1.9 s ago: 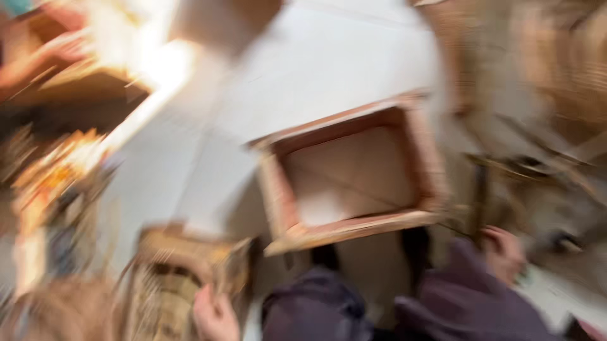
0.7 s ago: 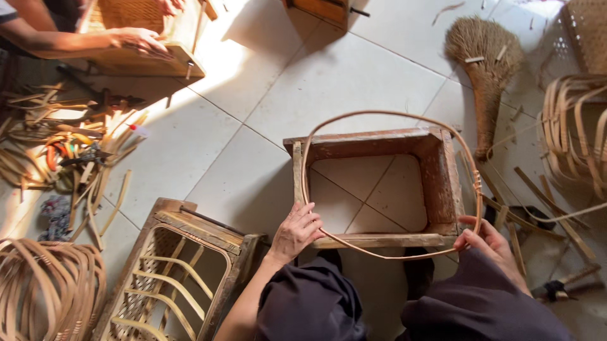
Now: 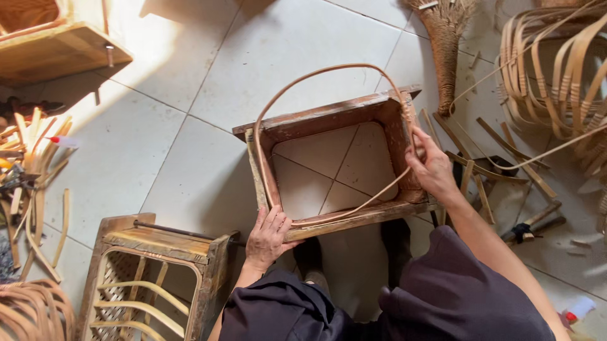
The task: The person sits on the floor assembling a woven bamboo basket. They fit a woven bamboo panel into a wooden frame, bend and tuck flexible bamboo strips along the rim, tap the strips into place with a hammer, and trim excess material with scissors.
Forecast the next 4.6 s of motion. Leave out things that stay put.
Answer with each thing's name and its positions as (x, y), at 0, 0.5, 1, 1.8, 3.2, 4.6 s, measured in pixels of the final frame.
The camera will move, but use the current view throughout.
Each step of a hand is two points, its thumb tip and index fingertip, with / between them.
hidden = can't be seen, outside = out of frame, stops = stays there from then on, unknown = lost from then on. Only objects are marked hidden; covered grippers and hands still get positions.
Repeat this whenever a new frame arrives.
reddish-brown bamboo hoop: (334, 147) (335, 166) (337, 168) (334, 178) (341, 166) (332, 176)
left hand: (298, 243)/(287, 217) (297, 247)/(283, 229) (297, 251)/(284, 231) (295, 263)/(283, 242) (298, 232)/(296, 220) (301, 261)/(285, 243)
right hand: (411, 156)/(417, 128) (416, 193)/(428, 163) (412, 201)/(431, 167) (413, 207)/(424, 176) (425, 208)/(425, 203) (304, 129)/(290, 121)

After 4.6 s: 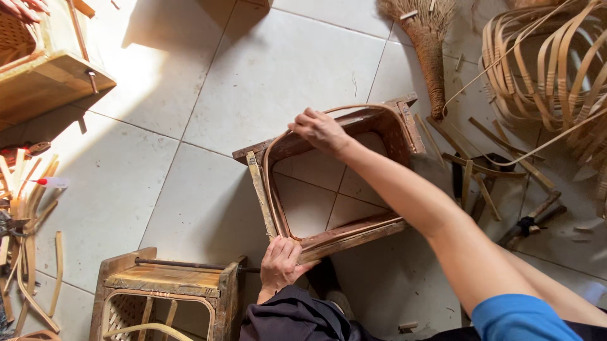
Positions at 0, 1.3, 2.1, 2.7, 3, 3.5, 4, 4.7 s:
reddish-brown bamboo hoop: (337, 173) (331, 185) (331, 186) (334, 190) (335, 188) (340, 181) stops
left hand: (316, 260)/(298, 244) (265, 181)/(245, 175) (302, 157)/(298, 144) (318, 165)/(305, 162) (319, 153)/(310, 151) (322, 142)/(315, 139) (335, 149)/(311, 131) (311, 183)/(308, 156)
right hand: (303, 131)/(289, 124) (303, 160)/(295, 150) (309, 157)/(303, 146) (401, 135)/(384, 109) (401, 133)/(387, 104) (449, 207)/(427, 192) (353, 248)/(348, 235) (336, 240)/(332, 233)

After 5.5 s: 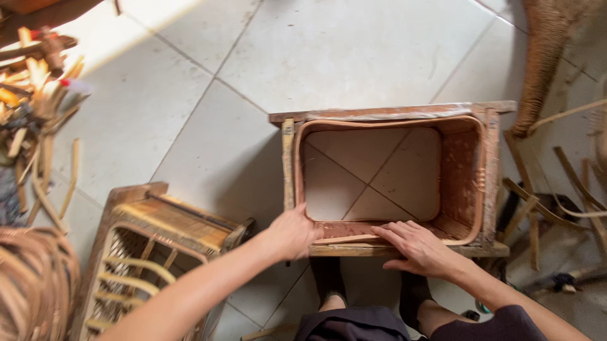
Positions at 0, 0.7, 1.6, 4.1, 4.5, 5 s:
woven bamboo panel loop: hidden hidden hidden outside outside (400, 168)
left hand: (303, 248)/(307, 238) (297, 149)/(289, 127) (294, 155)/(286, 132) outside outside/(33, 338) (333, 222)/(344, 210)
right hand: (387, 266)/(374, 226) (370, 136)/(357, 125) (363, 127)/(360, 104) unknown

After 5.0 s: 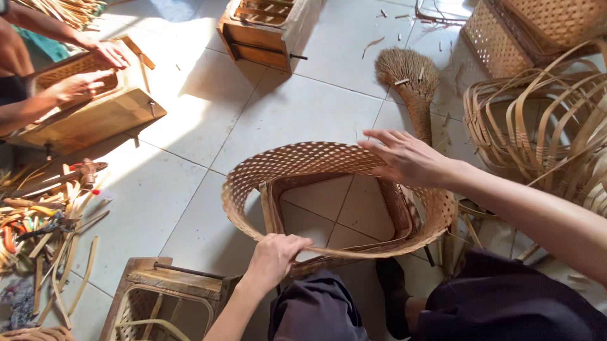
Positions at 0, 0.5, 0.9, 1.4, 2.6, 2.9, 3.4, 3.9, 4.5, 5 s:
woven bamboo panel loop: (337, 199) (327, 201) (332, 200) (334, 190) (343, 218) (336, 227) (334, 225) (336, 222) (334, 229) (331, 231)
left hand: (304, 253)/(310, 242) (313, 201)/(313, 173) (316, 195)/(317, 178) (296, 193)/(288, 177) (274, 232)/(270, 218) (284, 226)/(272, 236) (316, 238)/(306, 204) (315, 227)/(318, 217) (327, 235)/(327, 228) (353, 261)/(339, 224)
right hand: (370, 172)/(358, 141) (333, 185)/(330, 183) (335, 196)/(338, 191) (334, 182)/(330, 179) (352, 215)/(343, 213) (335, 223)/(337, 226) (327, 228)/(328, 226) (331, 226)/(327, 216) (398, 232)/(392, 209) (391, 227)/(391, 207)

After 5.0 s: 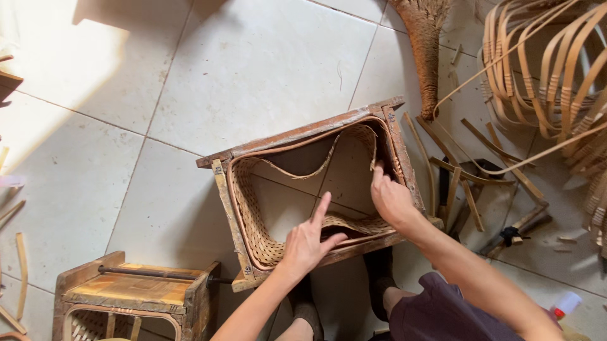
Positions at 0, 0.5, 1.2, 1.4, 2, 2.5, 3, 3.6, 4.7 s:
left hand: (338, 233)/(320, 191) (245, 173)/(223, 150) (267, 266)/(271, 212) (251, 300)/(253, 249) (323, 251)/(325, 232) (321, 241)/(329, 225) (318, 167)/(298, 129) (312, 166)/(299, 130) (303, 153)/(295, 138)
right hand: (380, 187)/(381, 164) (304, 178)/(291, 163) (323, 235)/(310, 217) (327, 238)/(309, 233) (359, 234)/(342, 204) (402, 244)/(400, 234) (304, 194)/(298, 183) (312, 158)/(311, 147) (307, 165)/(302, 161)

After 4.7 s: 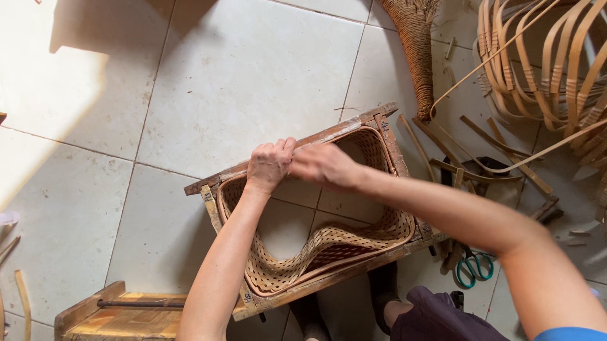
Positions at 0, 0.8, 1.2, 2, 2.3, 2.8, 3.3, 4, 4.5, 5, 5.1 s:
pale rectangular bamboo hoop: (522, 90) (522, 90) (522, 90) (522, 90) (522, 90) (406, 137) (326, 186) (319, 198) (313, 203) stops
left hand: (297, 156)/(287, 142) (296, 155)/(288, 143) (340, 289)/(338, 247) (340, 288)/(337, 252) (341, 247)/(329, 211) (344, 222)/(335, 194) (343, 232)/(346, 230) (328, 242)/(332, 235) (311, 215)/(314, 210) (291, 182)/(289, 170) (289, 180)/(290, 171)
right hand: (301, 169)/(296, 165) (291, 181)/(281, 173) (326, 255)/(312, 248) (415, 141)/(415, 129) (463, 138)/(460, 127) (582, 163)/(534, 199) (360, 138)/(355, 131) (348, 131)/(356, 125) (370, 141)/(361, 132) (384, 177)/(377, 159) (384, 175)/(375, 157)

